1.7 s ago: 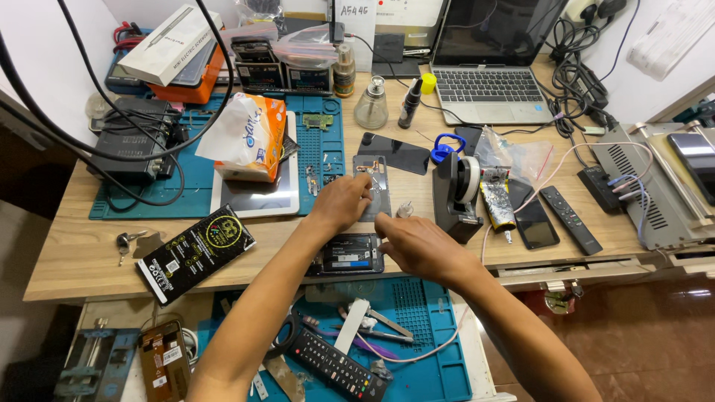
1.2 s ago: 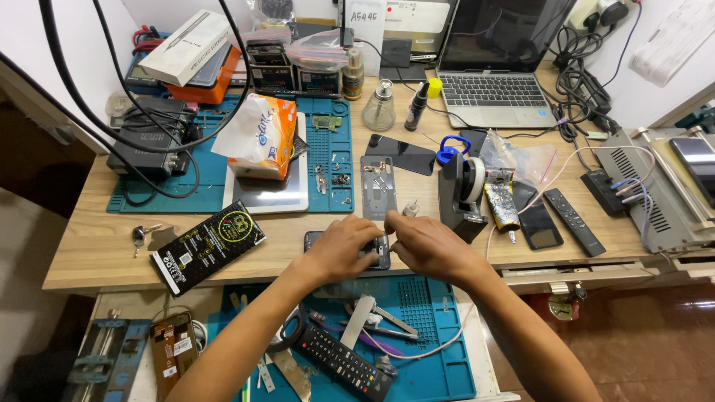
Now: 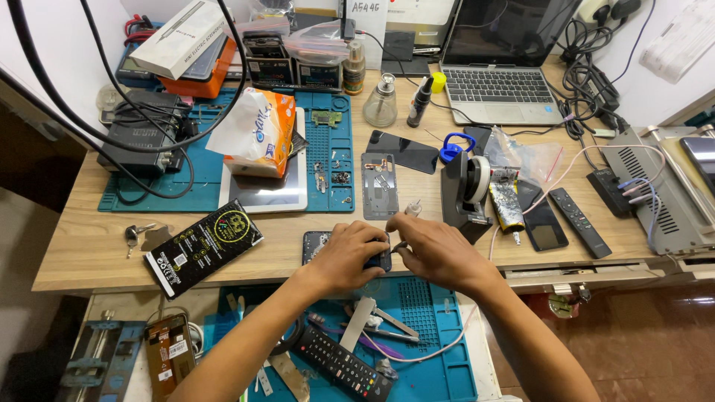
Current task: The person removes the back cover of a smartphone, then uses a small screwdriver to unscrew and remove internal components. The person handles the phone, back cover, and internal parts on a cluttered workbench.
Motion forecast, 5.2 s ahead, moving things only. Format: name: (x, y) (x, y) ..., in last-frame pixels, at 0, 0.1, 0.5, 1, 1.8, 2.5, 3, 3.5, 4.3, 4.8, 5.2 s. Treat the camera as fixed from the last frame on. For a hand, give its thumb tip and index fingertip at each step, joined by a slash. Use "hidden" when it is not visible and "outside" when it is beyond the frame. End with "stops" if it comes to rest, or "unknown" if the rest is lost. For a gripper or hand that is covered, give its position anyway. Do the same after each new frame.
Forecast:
small precision screwdriver: (399, 247) (399, 246) (400, 248) (402, 250) (400, 247) (399, 249) (404, 249) (437, 253) (457, 257) (456, 260) (440, 260)
left hand: (384, 273)/(384, 253) (384, 274)/(386, 253) (383, 275)/(383, 256) (384, 274)/(382, 258) (383, 272)/(381, 258) (385, 271)/(381, 255) (386, 271)/(381, 255) (387, 257)/(386, 255) (376, 245)/(384, 240) (379, 196)/(376, 199) (380, 199)/(376, 196)
right hand: (400, 250)/(398, 236) (397, 253)/(397, 227) (401, 251)/(394, 235) (404, 255)/(395, 237) (405, 252)/(398, 241) (404, 256)/(397, 243) (410, 254)/(402, 247) (440, 260)/(433, 252) (460, 263)/(455, 256) (455, 267)/(460, 264) (438, 268)/(443, 265)

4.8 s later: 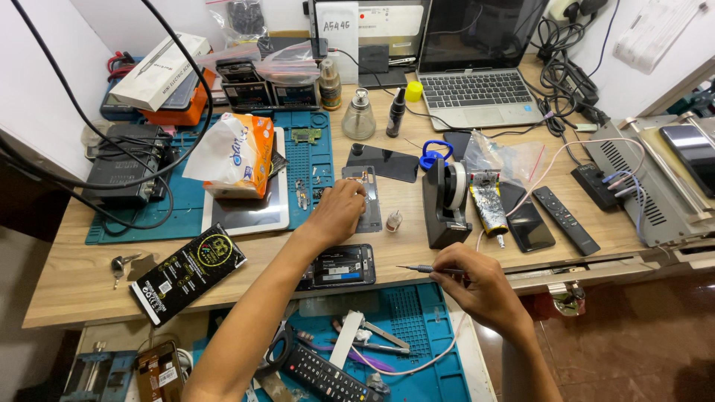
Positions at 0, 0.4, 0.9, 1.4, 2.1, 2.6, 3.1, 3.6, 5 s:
small precision screwdriver: (432, 269) (415, 270) (408, 269) (385, 281) (369, 274) (362, 268) (367, 267) stops
left hand: (361, 208)/(358, 212) (362, 211)/(357, 208) (356, 205)/(362, 200) (353, 289)/(359, 248) (352, 288)/(359, 247) (351, 288)/(360, 242) (350, 288)/(357, 242) (349, 288)/(356, 240) (341, 291)/(353, 237)
right hand: (432, 276)/(436, 273) (414, 279)/(418, 275) (406, 275)/(409, 274) (386, 283)/(387, 282) (373, 283)/(366, 273) (363, 275)/(356, 266) (368, 275)/(362, 261) stops

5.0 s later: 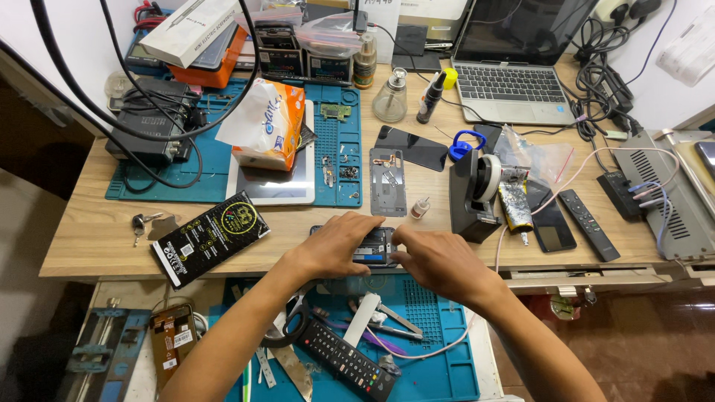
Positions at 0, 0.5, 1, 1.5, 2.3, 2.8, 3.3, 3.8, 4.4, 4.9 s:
small precision screwdriver: (400, 249) (400, 251) (413, 259) (428, 262) (409, 262) (409, 257) (410, 257) (410, 257) (410, 256) (400, 252)
left hand: (366, 272)/(382, 219) (382, 270)/(386, 256) (383, 269)/(387, 260) (387, 241)/(378, 247) (387, 248)/(381, 246) (383, 250)/(386, 245) (379, 242)/(379, 239) stops
right hand: (402, 257)/(395, 247) (404, 258)/(398, 248) (417, 263)/(412, 256) (423, 264)/(420, 260) (410, 269)/(406, 262) (411, 258)/(407, 258) (413, 258)/(414, 257) (414, 258)/(415, 258) (414, 257)/(415, 259) (401, 254)/(397, 253)

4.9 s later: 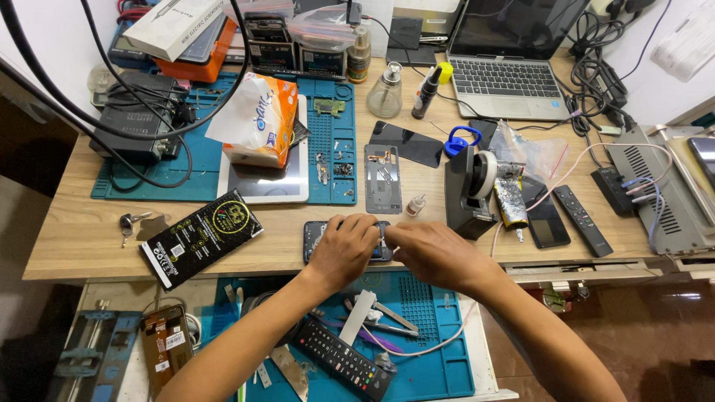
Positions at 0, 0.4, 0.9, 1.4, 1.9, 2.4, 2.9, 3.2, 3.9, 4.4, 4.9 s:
small precision screwdriver: (397, 250) (406, 250) (404, 248) (399, 253) (400, 252) (404, 252) (406, 253) (408, 252) (410, 254) (412, 253) (425, 253)
left hand: (371, 240)/(371, 236) (372, 223)/(367, 223) (375, 195)/(380, 189) (376, 264)/(384, 238) (376, 262)/(383, 239) (383, 262)/(390, 249) (386, 263)/(388, 253) stops
right hand: (397, 253)/(393, 251) (399, 259)/(401, 240) (404, 251)/(402, 241) (403, 252)/(399, 238) (404, 254)/(396, 238) (404, 256)/(397, 240) (406, 257)/(397, 242) (404, 259)/(399, 236) (406, 261)/(402, 240) (410, 257)/(409, 241) (425, 258)/(423, 254)

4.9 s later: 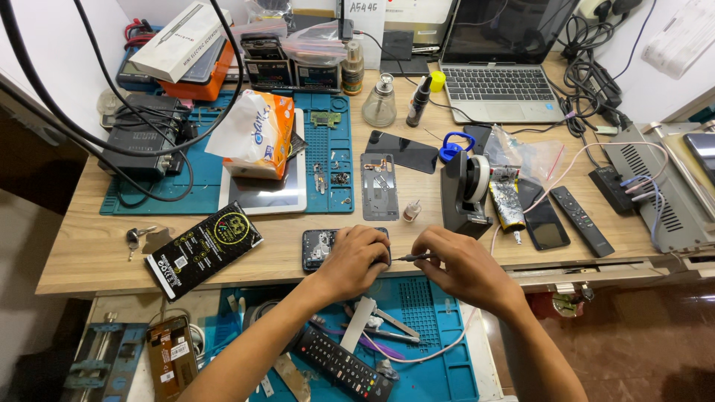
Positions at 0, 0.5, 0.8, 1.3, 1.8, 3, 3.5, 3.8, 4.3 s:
small precision screwdriver: (419, 257) (434, 258) (443, 261) (441, 264) (435, 263) (360, 261) (409, 243) (421, 251) (412, 259)
left hand: (385, 267)/(383, 264) (387, 261)/(387, 260) (379, 265)/(387, 258) (377, 201)/(375, 200) (385, 201)/(376, 197) (318, 278)/(306, 229) (319, 275)/(310, 224) (324, 278)/(306, 222) (290, 248)/(283, 226)
right hand: (420, 262)/(417, 257) (439, 264)/(431, 259) (444, 267)/(437, 261) (442, 271)/(434, 265) (433, 269)/(437, 270) (349, 267)/(343, 261) (405, 247)/(404, 240) (421, 258)/(424, 250) (411, 272)/(409, 257)

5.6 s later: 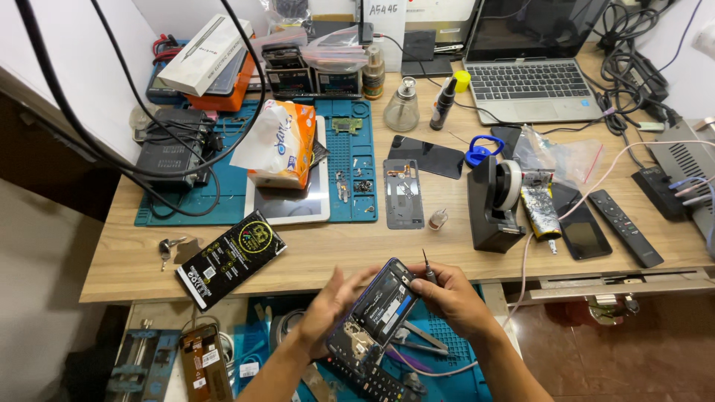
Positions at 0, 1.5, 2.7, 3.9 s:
opened blue smartphone: (374, 314) (373, 328) (374, 330) (365, 325)
small precision screwdriver: (430, 272) (396, 292) (400, 289) (405, 283)
left hand: (339, 265)/(382, 270) (370, 300)/(378, 270) (371, 295)/(405, 312) (362, 287)/(406, 296)
right hand: (411, 283)/(399, 275) (388, 288)/(386, 279) (398, 287)/(395, 277) (397, 285)/(399, 273)

